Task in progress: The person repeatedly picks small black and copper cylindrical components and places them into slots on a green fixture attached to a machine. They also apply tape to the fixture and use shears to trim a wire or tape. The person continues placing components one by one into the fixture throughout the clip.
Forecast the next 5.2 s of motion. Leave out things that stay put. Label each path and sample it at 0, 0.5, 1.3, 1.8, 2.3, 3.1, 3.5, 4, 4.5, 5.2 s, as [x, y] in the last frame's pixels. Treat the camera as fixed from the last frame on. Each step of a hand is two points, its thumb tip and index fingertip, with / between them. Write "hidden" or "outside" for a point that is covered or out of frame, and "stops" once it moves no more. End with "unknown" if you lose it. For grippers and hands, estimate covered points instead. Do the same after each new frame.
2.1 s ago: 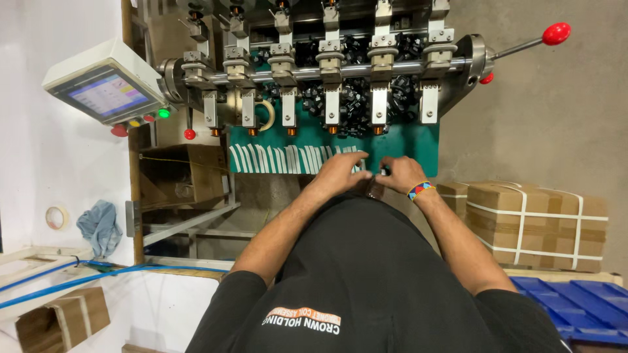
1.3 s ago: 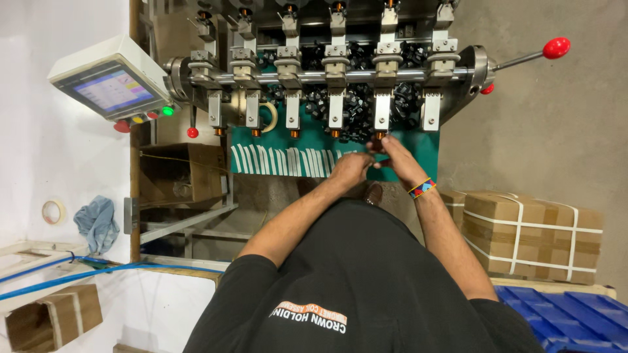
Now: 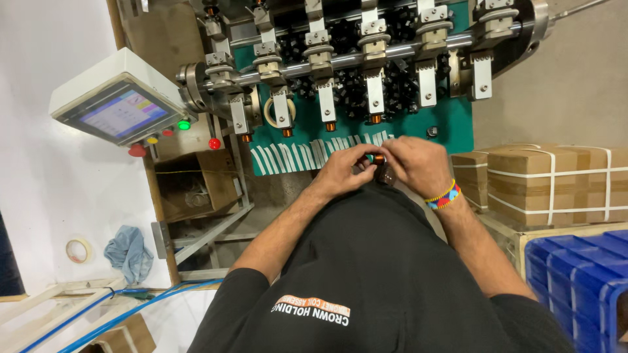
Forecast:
black and copper coil: [377, 159] [392, 138] [379, 162] [375, 159] [361, 151] [391, 161] [407, 166] [436, 131] stops
black and copper coil: [376, 119] [376, 119] [376, 119] [376, 119] [376, 119] [376, 119] [376, 119] [376, 118] [377, 117] [360, 155]
white tape strip: hidden hidden hidden [380, 158] [369, 159] [397, 162] [407, 166] hidden hidden hidden
left hand: [373, 168]/[377, 147] [388, 146]/[383, 134] [383, 170]/[370, 157] [372, 170]/[373, 146] [361, 157]/[363, 144] [391, 173]/[393, 132] [404, 164]/[395, 149] [400, 112]/[402, 104] [372, 157]/[374, 152] [358, 160]/[362, 143]
right hand: [385, 152]/[387, 149] [385, 167]/[381, 176] [391, 135]/[391, 131] [376, 161]/[374, 148] [382, 167]/[382, 167] [400, 155]/[399, 153] [414, 170]/[414, 163] [428, 139]/[432, 127] [379, 116]/[370, 119] [375, 149]/[370, 177]

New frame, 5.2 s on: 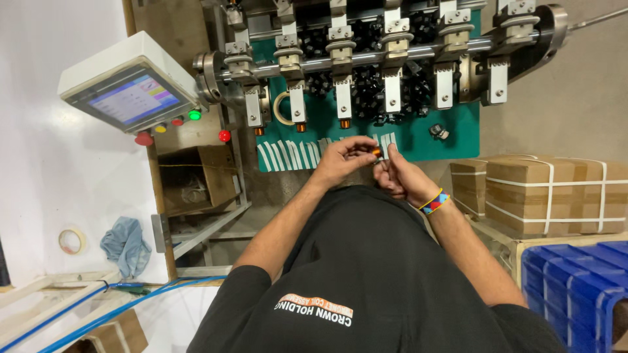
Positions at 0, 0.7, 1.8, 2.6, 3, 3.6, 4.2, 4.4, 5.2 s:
black and copper coil: [377, 152] [393, 138] [365, 156] [387, 152] [404, 156] [424, 158] [428, 137] stops
black and copper coil: [345, 124] [345, 124] [345, 124] [345, 124] [345, 124] [345, 124] [345, 124] [345, 122] [363, 142]
white tape strip: hidden hidden [372, 150] [393, 155] [393, 154] hidden hidden hidden hidden
left hand: [372, 158]/[377, 142] [386, 146]/[383, 132] [369, 166]/[360, 140] [376, 158]/[381, 146] [390, 164]/[389, 138] [391, 158]/[383, 141] [365, 139]/[367, 134] [345, 152]/[349, 149] [362, 146]/[362, 132]
right hand: [389, 148]/[381, 176] [402, 161]/[394, 173] [381, 166]/[380, 160] [399, 158]/[399, 155] [404, 154]/[401, 144] [414, 165]/[412, 153] [382, 154]/[382, 141] [352, 127]/[346, 122] [383, 150]/[376, 167]

